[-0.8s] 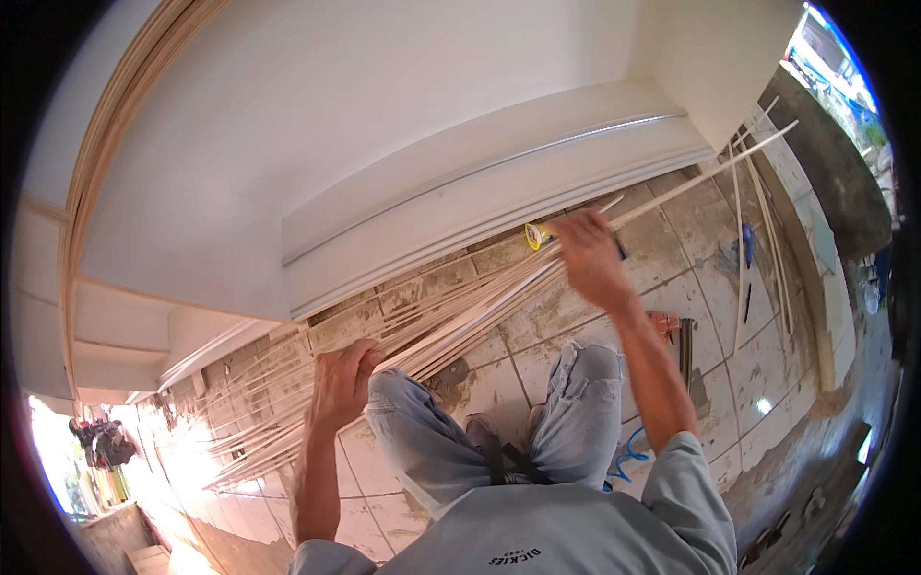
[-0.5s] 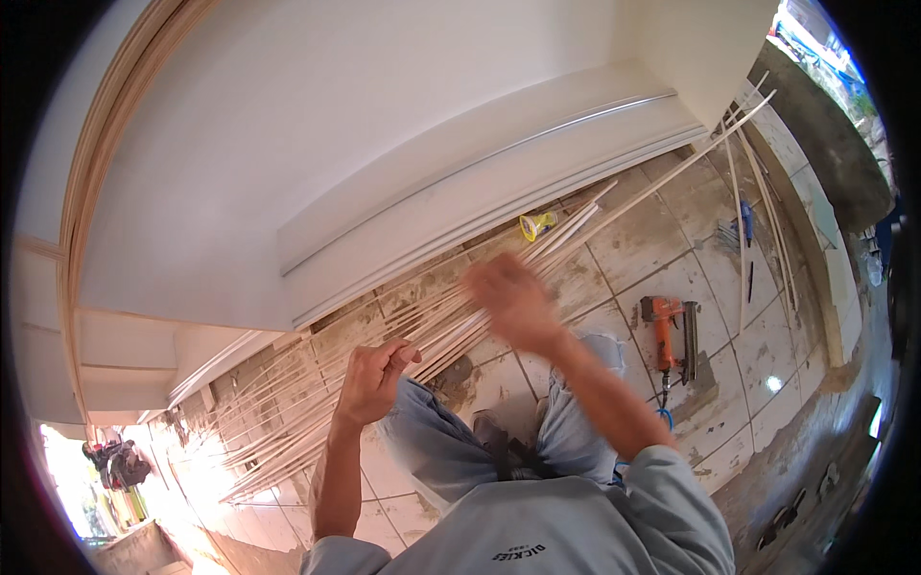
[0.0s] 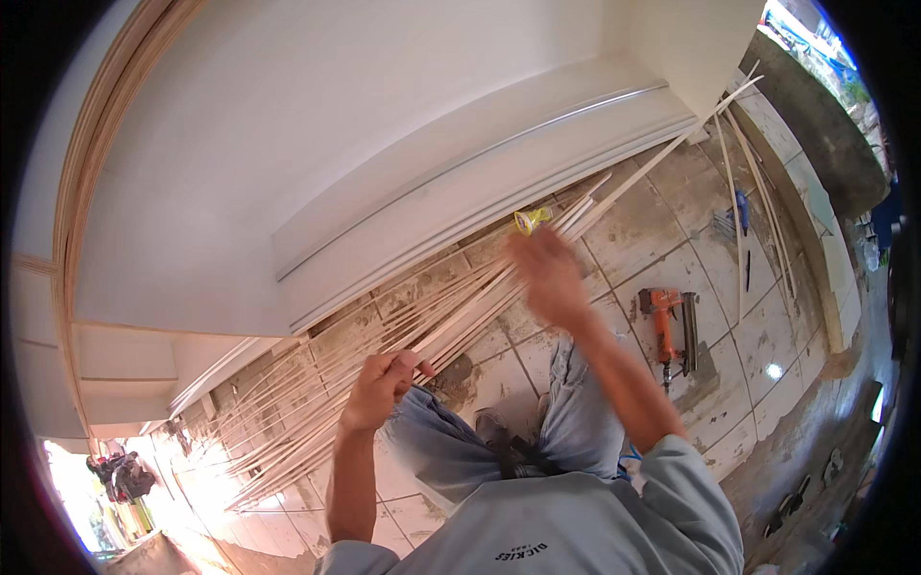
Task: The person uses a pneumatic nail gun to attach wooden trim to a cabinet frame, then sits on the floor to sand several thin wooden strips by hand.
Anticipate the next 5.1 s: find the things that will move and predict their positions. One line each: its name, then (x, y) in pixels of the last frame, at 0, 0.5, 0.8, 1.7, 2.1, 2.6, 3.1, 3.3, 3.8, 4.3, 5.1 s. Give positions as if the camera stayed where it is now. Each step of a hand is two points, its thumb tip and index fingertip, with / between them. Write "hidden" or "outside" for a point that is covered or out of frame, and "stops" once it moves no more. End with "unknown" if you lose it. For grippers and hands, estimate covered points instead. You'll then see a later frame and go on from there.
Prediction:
long thin wooden strip: (492, 292) (493, 294) (496, 295) (512, 288) (520, 300) (563, 272) (551, 272) (530, 282) (514, 280) (490, 299) (491, 291)
dark blue sanding block: (573, 262) (581, 259) (505, 318) (527, 312) (558, 302) (531, 323) (500, 340) (461, 393) (564, 263) (549, 265) (649, 211)
left hand: (414, 350)/(428, 374) (368, 319)/(446, 336) (376, 310)/(455, 313) (410, 301)/(476, 306) (568, 250)/(567, 263) (597, 248)/(587, 265) (574, 256)/(572, 276) (553, 259)/(553, 279) (479, 310)/(475, 336) (396, 389)/(390, 405) (284, 442)/(276, 433)
right hand: (528, 272)/(509, 250) (529, 277)/(512, 250) (469, 332)/(449, 302) (481, 335)/(469, 307) (512, 329)/(497, 311) (481, 348)/(468, 331) (446, 376)/(429, 355) (446, 436)/(413, 425) (527, 285)/(499, 261) (522, 279)/(490, 260) (610, 219)/(601, 204)

